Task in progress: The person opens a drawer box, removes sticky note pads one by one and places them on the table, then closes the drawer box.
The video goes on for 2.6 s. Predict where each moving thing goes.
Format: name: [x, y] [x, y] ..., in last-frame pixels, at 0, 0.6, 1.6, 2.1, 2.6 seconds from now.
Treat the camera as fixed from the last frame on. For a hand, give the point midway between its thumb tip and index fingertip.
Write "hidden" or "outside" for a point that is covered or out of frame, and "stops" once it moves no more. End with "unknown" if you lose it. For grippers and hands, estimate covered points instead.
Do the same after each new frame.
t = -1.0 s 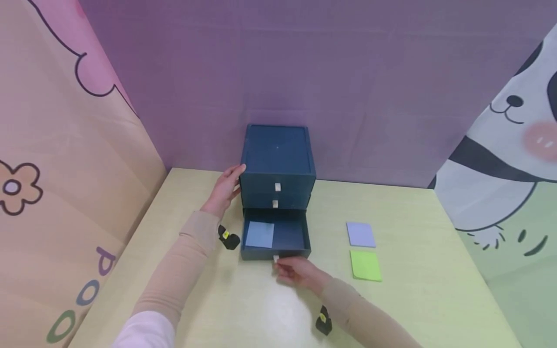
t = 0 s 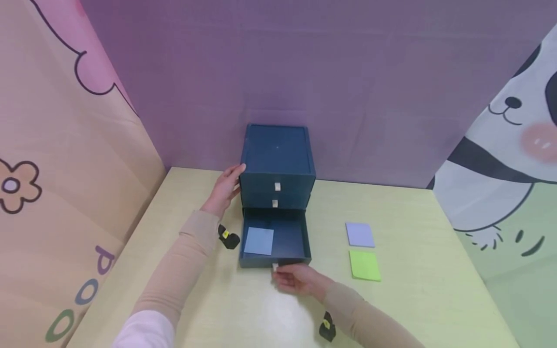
right hand: [276, 270] [275, 275] [269, 286] [260, 246] [254, 235]

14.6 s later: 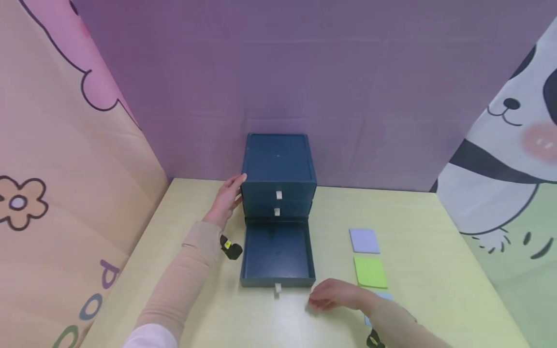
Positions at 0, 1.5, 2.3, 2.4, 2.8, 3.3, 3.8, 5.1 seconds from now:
right hand: [312, 300] [276, 299] [276, 298] [275, 298] [276, 297] [276, 295] [278, 292] [280, 283]

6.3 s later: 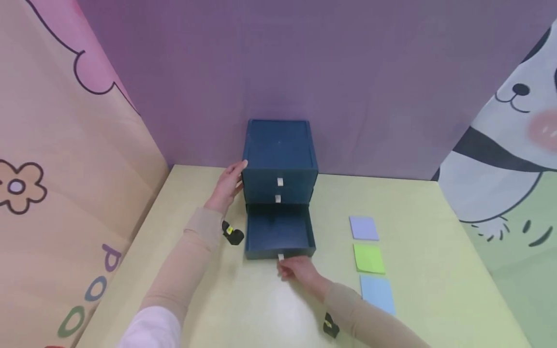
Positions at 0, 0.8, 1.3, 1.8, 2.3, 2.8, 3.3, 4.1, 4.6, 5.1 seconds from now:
dark blue drawer with white pull tab: [279, 235] [279, 233] [279, 230] [278, 229] [277, 226] [277, 224] [277, 219] [277, 214] [277, 211] hidden
right hand: [280, 265] [280, 261] [279, 256] [277, 252] [277, 246] [275, 240] [274, 231] [276, 222] [276, 218] unknown

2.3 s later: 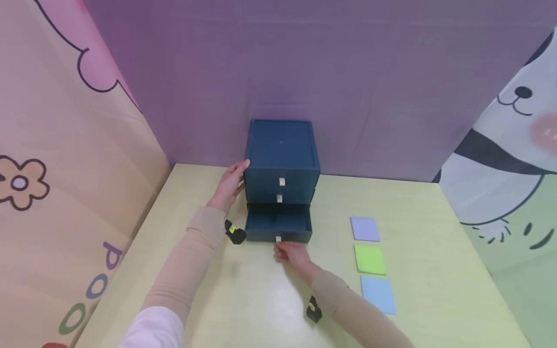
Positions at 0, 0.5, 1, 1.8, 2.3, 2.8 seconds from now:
dark blue drawer with white pull tab: [278, 226] [278, 223] [278, 219] [278, 214] [279, 211] hidden
right hand: [278, 246] [276, 239] [275, 231] [277, 222] [278, 218] unknown

